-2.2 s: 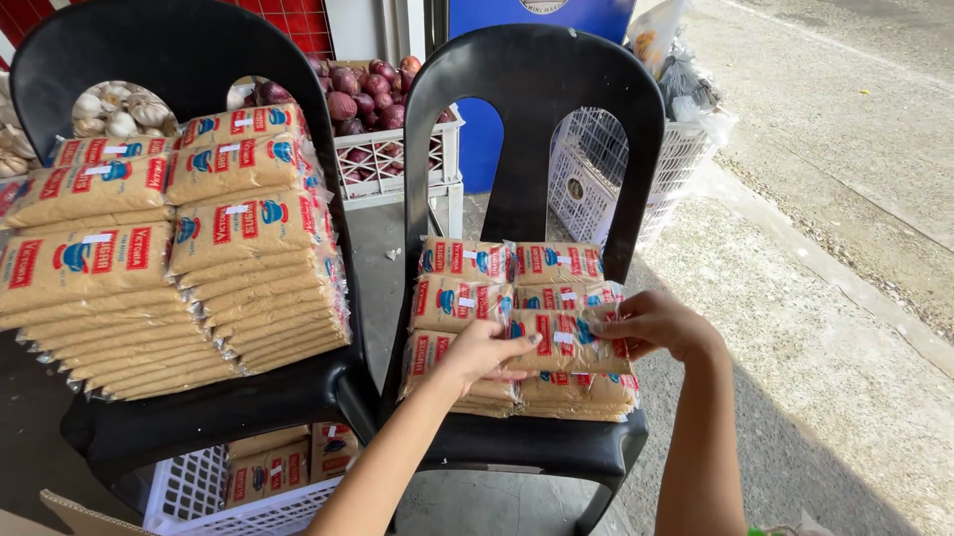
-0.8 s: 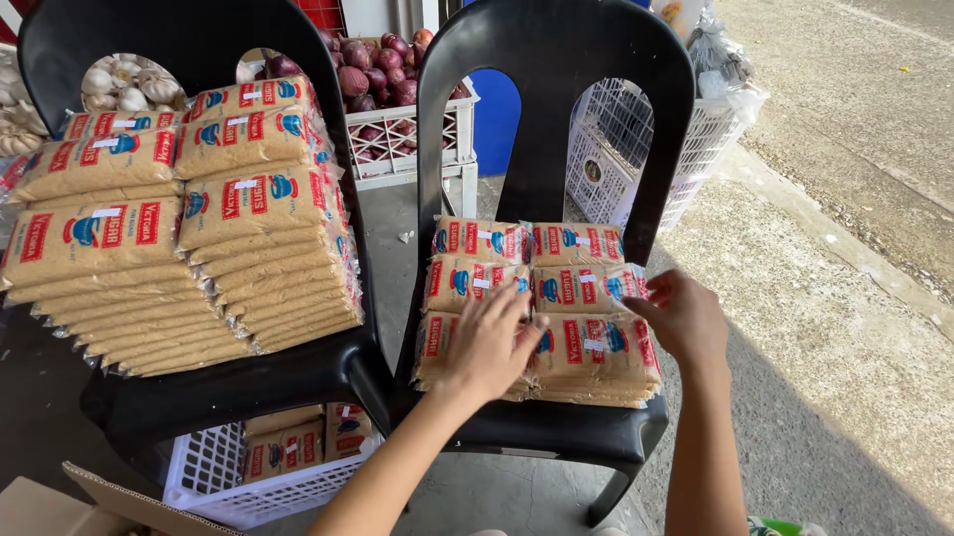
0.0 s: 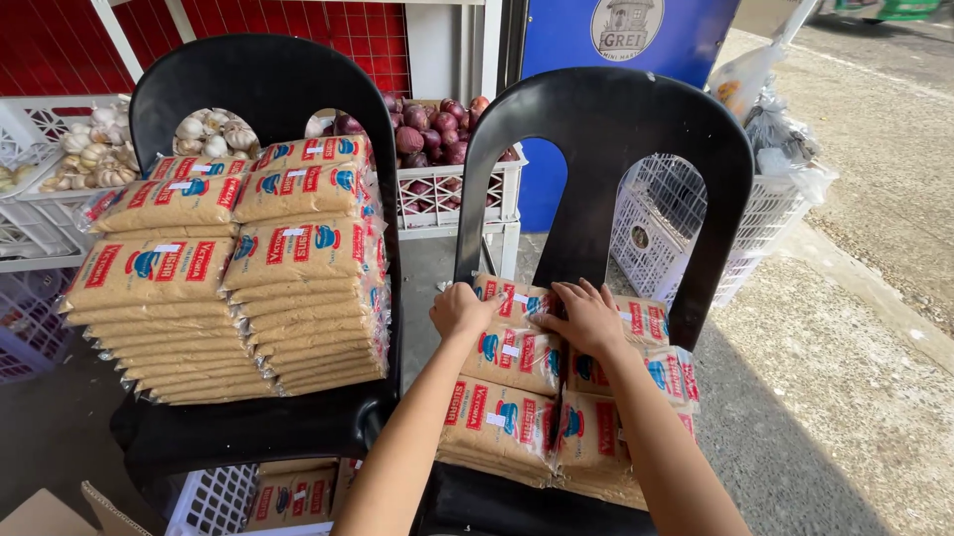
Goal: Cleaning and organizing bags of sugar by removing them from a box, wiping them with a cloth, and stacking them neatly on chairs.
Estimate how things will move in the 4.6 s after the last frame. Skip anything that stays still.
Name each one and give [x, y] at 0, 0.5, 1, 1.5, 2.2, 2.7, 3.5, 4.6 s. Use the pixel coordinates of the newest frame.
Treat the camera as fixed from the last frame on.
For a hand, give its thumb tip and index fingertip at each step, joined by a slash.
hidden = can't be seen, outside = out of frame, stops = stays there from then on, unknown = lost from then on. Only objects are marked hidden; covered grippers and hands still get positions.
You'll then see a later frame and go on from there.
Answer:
clear bag of brown sugar with red and blue label: [514, 302] [519, 290] [552, 278] [531, 284] [531, 303] [528, 303] [528, 316] hidden
left hand: [500, 298]/[473, 303] [523, 283]/[490, 273] [549, 280]/[529, 255] [509, 260]/[495, 274] [505, 283]/[487, 270] [498, 286]/[481, 268] [484, 314]/[468, 315] outside
right hand: [536, 319]/[545, 285] [538, 316]/[550, 282] [573, 283]/[572, 275] [570, 282]/[580, 258] [563, 316]/[573, 290] [574, 304]/[586, 275] [582, 322]/[573, 285] outside

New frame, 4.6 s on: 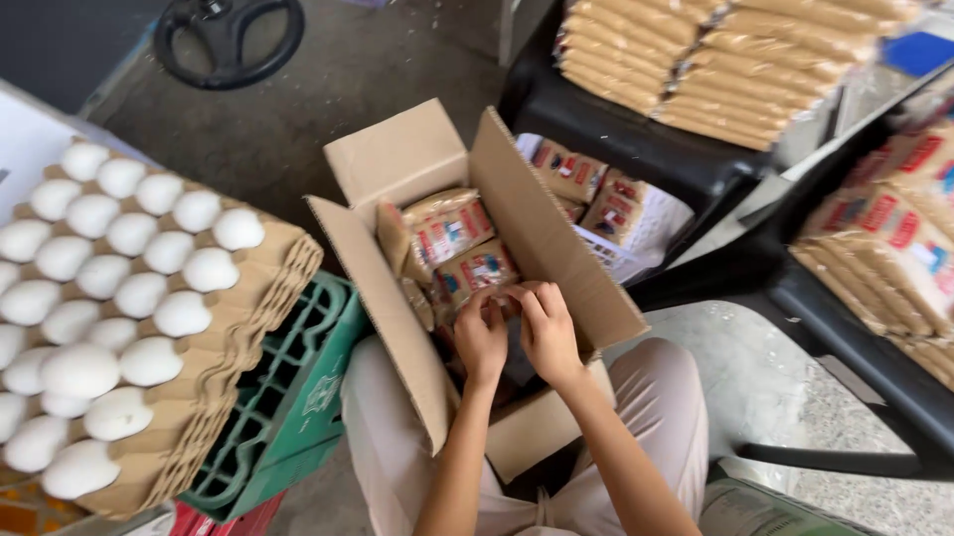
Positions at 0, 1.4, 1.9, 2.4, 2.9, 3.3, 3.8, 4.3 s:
gray cloth: [514, 354] [483, 308] [519, 274] [516, 277] [536, 302] [461, 265] [489, 342] [524, 359]
clear bag of brown sugar with red and blue label: hidden hidden [497, 355] [493, 357] [475, 296] [463, 302] [464, 292] [481, 299]
left hand: [492, 302]/[494, 285] [444, 302]/[463, 295] [498, 370]/[488, 344] [524, 366]/[514, 341] [481, 304]/[478, 292] [430, 300]/[459, 268] [443, 289]/[454, 274] [441, 292]/[456, 277]
right hand: [525, 308]/[511, 287] [482, 360]/[486, 276] [531, 304]/[533, 264] [525, 297]/[534, 259] [548, 325]/[565, 284] [477, 310]/[447, 259] [511, 396]/[469, 352] [557, 322]/[513, 309]

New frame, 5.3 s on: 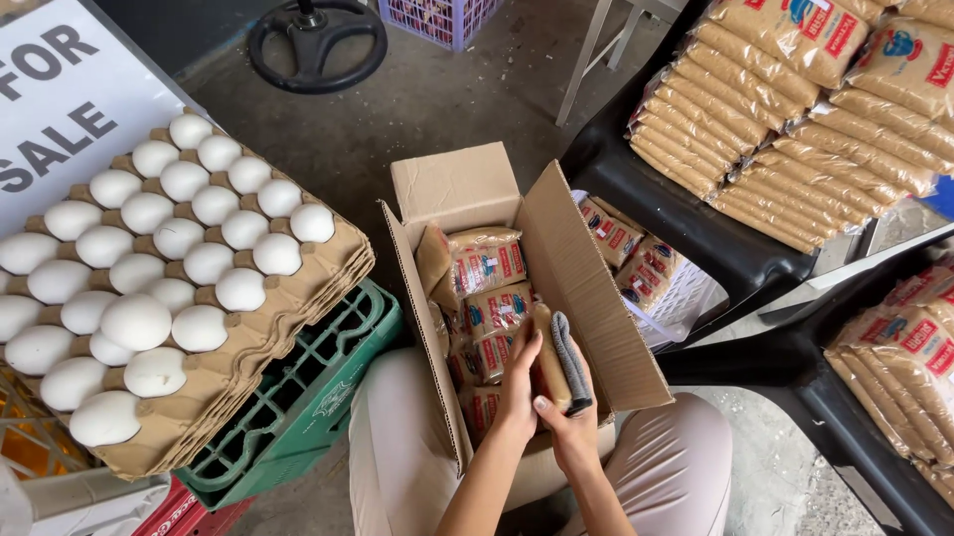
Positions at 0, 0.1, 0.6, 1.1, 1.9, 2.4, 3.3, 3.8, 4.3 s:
gray cloth: [569, 362] [557, 369] [560, 330] [521, 374] [547, 383] [547, 409] [550, 389] stops
clear bag of brown sugar with red and blue label: [549, 357] [538, 359] [538, 377] [527, 353] [498, 366] [518, 369] [645, 404] [834, 428] [883, 358]
left hand: [529, 333]/[533, 310] [525, 338]/[542, 327] [514, 341]/[548, 327] [476, 365]/[511, 345] [470, 353]/[492, 330] [509, 342]/[504, 319] [670, 383]/[663, 367] [897, 392]/[888, 397] outside/[935, 331]
right hand: [543, 396]/[567, 346] [534, 407]/[566, 346] [548, 344]/[554, 298] [496, 413]/[483, 357] [536, 402]/[533, 359] [536, 420]/[546, 356] [710, 433]/[703, 414] outside outside

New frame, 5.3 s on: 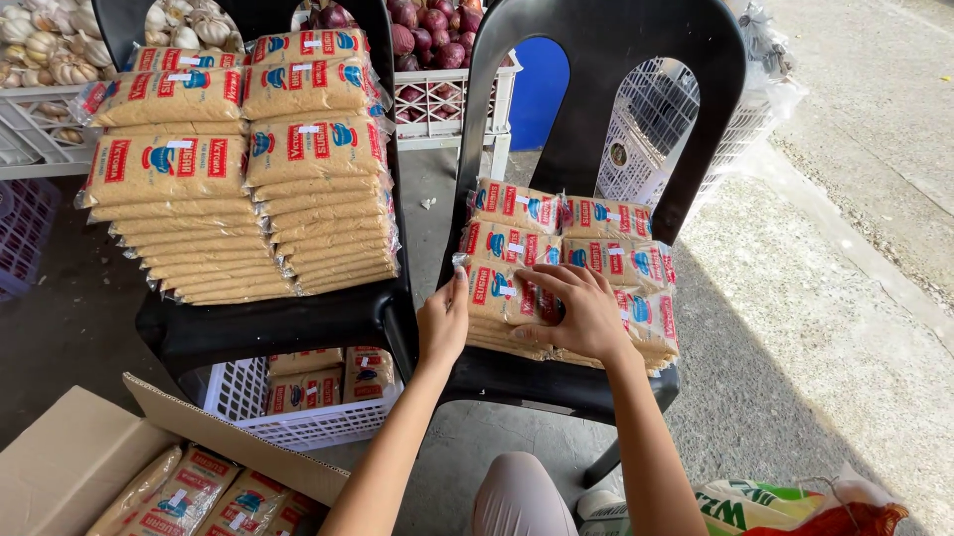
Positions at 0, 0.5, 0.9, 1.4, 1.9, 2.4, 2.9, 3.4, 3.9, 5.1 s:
gray cloth: outside outside outside outside outside outside outside [282, 535] outside outside
clear bag of brown sugar with red and blue label: [510, 296] [504, 298] [505, 297] [520, 276] stops
clear bag of brown sugar with red and blue label: [249, 508] [249, 508] [249, 508] [249, 508] [249, 508] [249, 508] [249, 508] [253, 529] [259, 525] outside
left hand: [461, 273]/[467, 286] [459, 316]/[454, 283] [461, 317]/[454, 288] [359, 399]/[362, 371] outside outside outside outside outside/[246, 528] outside
right hand: [515, 341]/[523, 272] [519, 345]/[519, 277] [518, 347]/[516, 281] [416, 399]/[402, 383] outside outside outside outside/[283, 514] outside outside

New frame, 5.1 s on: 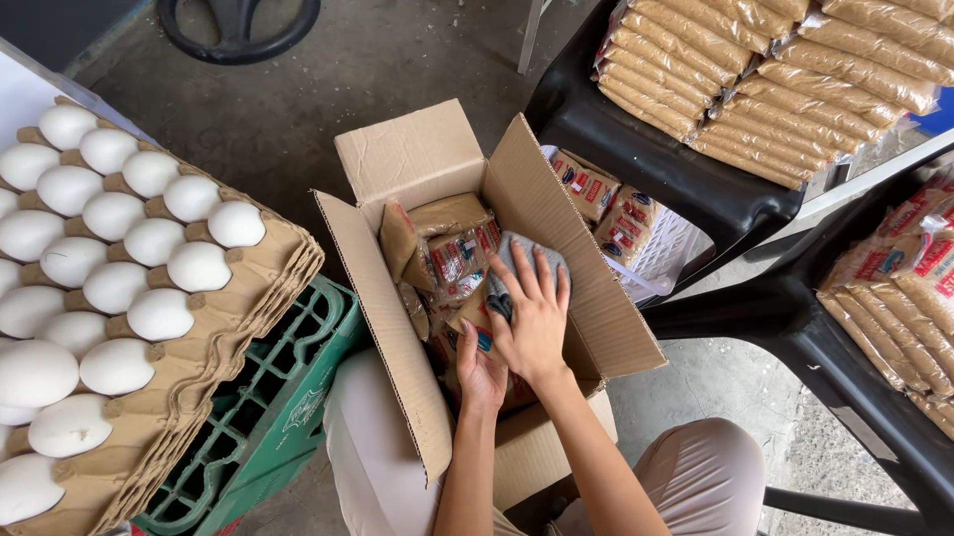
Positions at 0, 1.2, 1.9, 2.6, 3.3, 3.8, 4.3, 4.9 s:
gray cloth: [525, 272] [519, 365] [572, 345] [547, 297] [483, 362] [530, 376] hidden hidden
clear bag of brown sugar with red and blue label: [486, 316] [483, 303] [550, 300] [493, 342] [476, 324] [469, 344] [481, 343] [514, 348]
left hand: [460, 325]/[479, 297] [454, 333]/[471, 308] [516, 325]/[481, 296] [452, 330]/[488, 297] [449, 323]/[489, 295] [431, 332]/[470, 288] [448, 335]/[450, 304] [502, 345]/[502, 307]
right hand: [493, 309]/[494, 252] [518, 399]/[504, 376] [556, 323]/[560, 301] [552, 308]/[547, 278] [492, 427]/[456, 394] [533, 420]/[516, 400] [503, 397]/[515, 340] [541, 368]/[537, 346]

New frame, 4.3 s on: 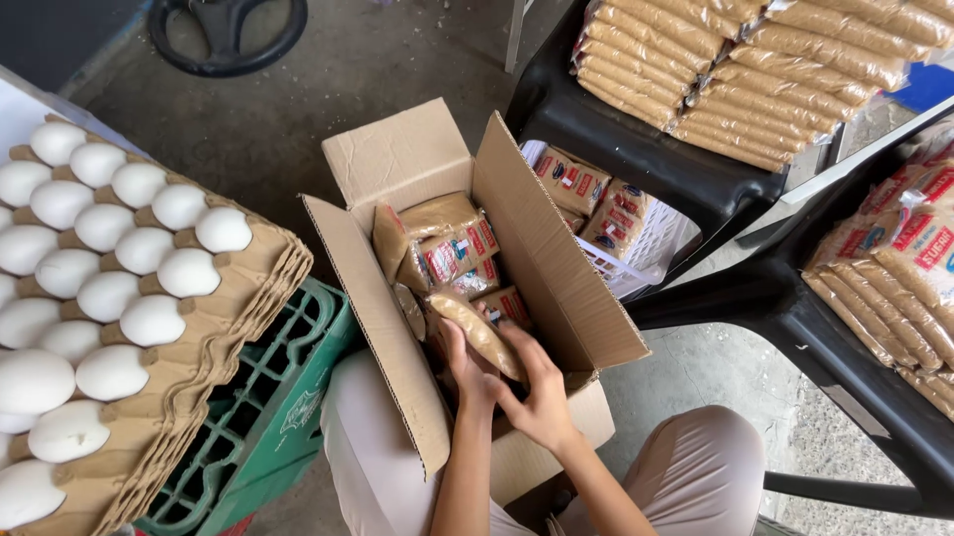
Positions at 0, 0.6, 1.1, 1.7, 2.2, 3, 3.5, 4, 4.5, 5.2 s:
clear bag of brown sugar with red and blue label: [475, 333] [508, 339] [514, 343] [672, 384] [828, 418] outside outside outside outside outside
left hand: [441, 326]/[443, 296] [493, 333]/[494, 298] [467, 329]/[479, 299] [648, 362]/[648, 359] [845, 388]/[833, 369] outside outside outside outside outside
right hand: [494, 383]/[504, 327] [532, 355]/[528, 334] [547, 340]/[545, 325] [710, 375]/[698, 363] [832, 426]/[826, 405] outside outside outside outside outside

